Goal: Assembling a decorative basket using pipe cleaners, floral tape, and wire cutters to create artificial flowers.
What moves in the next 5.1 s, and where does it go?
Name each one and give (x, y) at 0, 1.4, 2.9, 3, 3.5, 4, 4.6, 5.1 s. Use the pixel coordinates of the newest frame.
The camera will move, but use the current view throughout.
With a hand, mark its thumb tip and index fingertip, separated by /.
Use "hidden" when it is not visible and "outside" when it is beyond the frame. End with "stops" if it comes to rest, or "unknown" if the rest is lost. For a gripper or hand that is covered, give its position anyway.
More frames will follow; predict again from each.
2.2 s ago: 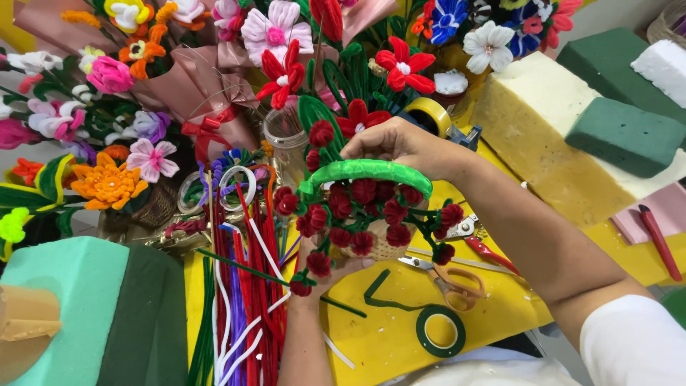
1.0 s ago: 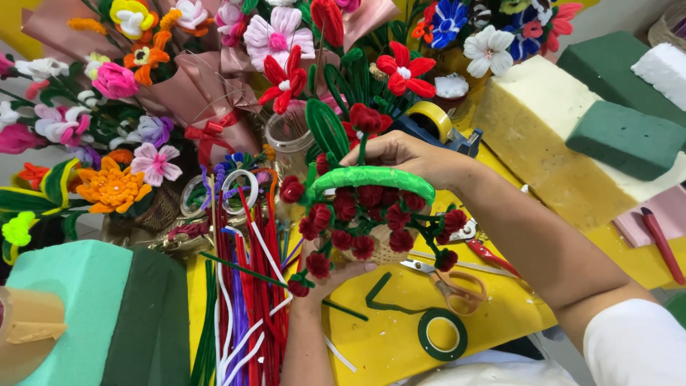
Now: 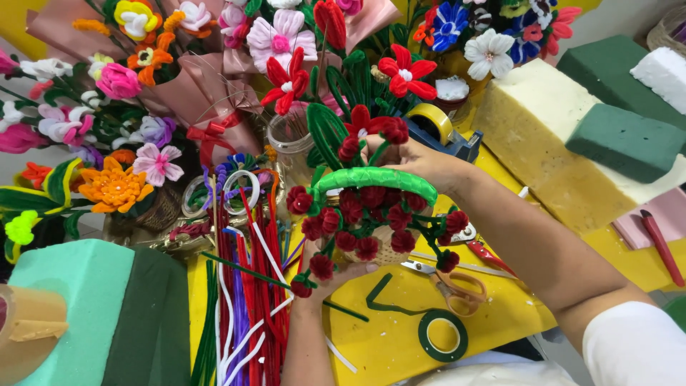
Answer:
woven basket of red flowers with green handle: (367, 219) (370, 221) (342, 212) (326, 221) (306, 266) (321, 262) (327, 272) (326, 280)
left hand: (378, 265)/(356, 227) (381, 265)/(357, 220) (356, 263)/(315, 218) (351, 271)/(304, 229) (322, 320)/(303, 284) (347, 308)/(294, 273) (357, 321)/(299, 282) (354, 327)/(308, 281)
right hand: (373, 170)/(358, 159) (344, 192)/(344, 184) (394, 151)/(386, 145) (413, 171)/(403, 163) (448, 267)/(441, 249) (449, 299)/(446, 288) stops

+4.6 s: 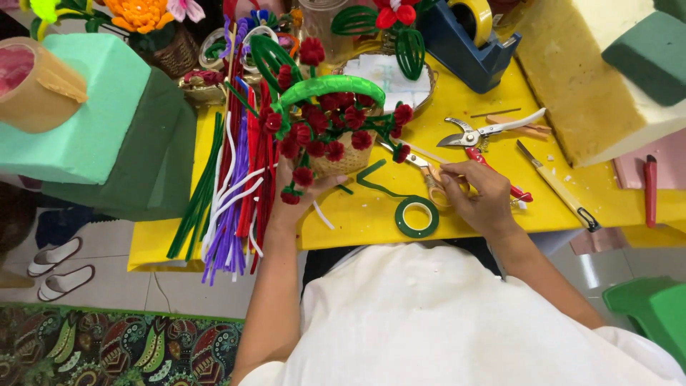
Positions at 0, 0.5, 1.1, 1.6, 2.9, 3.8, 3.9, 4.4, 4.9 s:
roll of green floral tape: (417, 217) (417, 217) (417, 217) (417, 217) (417, 217) (418, 217) (419, 219) (425, 205) (426, 205)
left hand: (351, 173)/(305, 124) (347, 179)/(313, 131) (354, 170)/(313, 130) (349, 174)/(310, 139) (340, 182)/(275, 132) (220, 204)/(207, 193) (219, 198)/(208, 189) (302, 238)/(296, 228) (293, 212)/(287, 207)
right hand: (441, 175)/(440, 170) (444, 174)/(442, 169) (445, 175)/(442, 170) (445, 174)/(443, 169) (448, 175)/(446, 170) (413, 218)/(409, 202) (419, 207)/(413, 197) (433, 191)/(426, 184) (434, 192)/(429, 186)

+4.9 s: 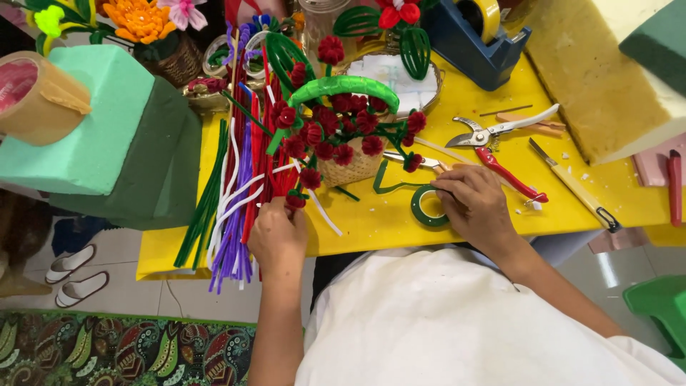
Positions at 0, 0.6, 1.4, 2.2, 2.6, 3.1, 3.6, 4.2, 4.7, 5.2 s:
green pipe cleaner: (259, 123) (259, 123) (257, 121) (241, 125) (176, 154) (302, 247) (368, 278) (522, 176) (505, 179) (492, 182)
left hand: (295, 216)/(289, 211) (281, 160)/(280, 160) (280, 143)/(275, 138) (264, 140)/(232, 127) (184, 153)/(180, 151) (250, 290)/(247, 268) (390, 269)/(384, 250) (211, 187)/(212, 181) (215, 186)/(209, 181) (200, 185)/(200, 175)
right hand: (438, 193)/(432, 186) (437, 191)/(432, 187) (438, 192)/(432, 186) (440, 191)/(433, 186) (442, 192)/(436, 184) (484, 187)/(466, 167) (453, 253)/(439, 236) (548, 201)/(511, 210) (534, 206)/(501, 213) (524, 205)/(493, 215)

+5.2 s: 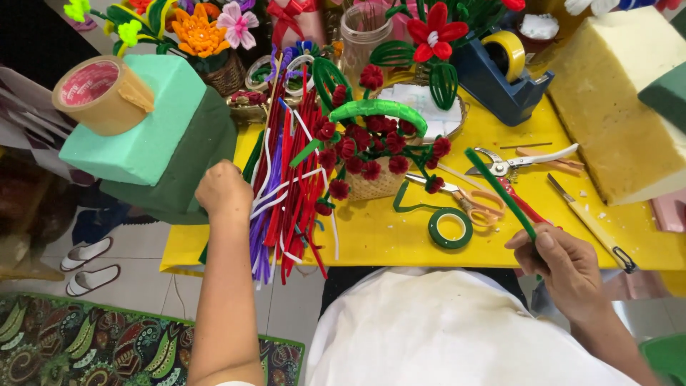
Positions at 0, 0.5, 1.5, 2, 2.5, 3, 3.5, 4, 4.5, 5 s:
green pipe cleaner: (514, 209) (507, 215) (512, 187) (452, 149) (434, 136) (455, 141) (465, 146) (487, 194) (491, 198) (493, 184)
green pipe cleaner: hidden (244, 176) (190, 172) (390, 143) (408, 152) (420, 147) (428, 152) (468, 200) (481, 222) (419, 204)
left hand: (233, 188)/(234, 179) (233, 193)/(236, 192) (222, 183)/(208, 161) (435, 183)/(435, 165) (419, 156)/(419, 150) (439, 158)/(437, 153) (452, 166)/(449, 153) (467, 199)/(468, 192) (472, 203)/(475, 193) (456, 193)/(452, 176)
right hand: (543, 235)/(512, 243) (536, 239)/(504, 247) (539, 227)/(512, 227) (470, 186)/(459, 179) (586, 141)/(498, 169) (503, 195)/(482, 174) (479, 181)/(469, 170) (493, 146)/(471, 133) (463, 166)/(447, 158) (471, 177)/(452, 171)

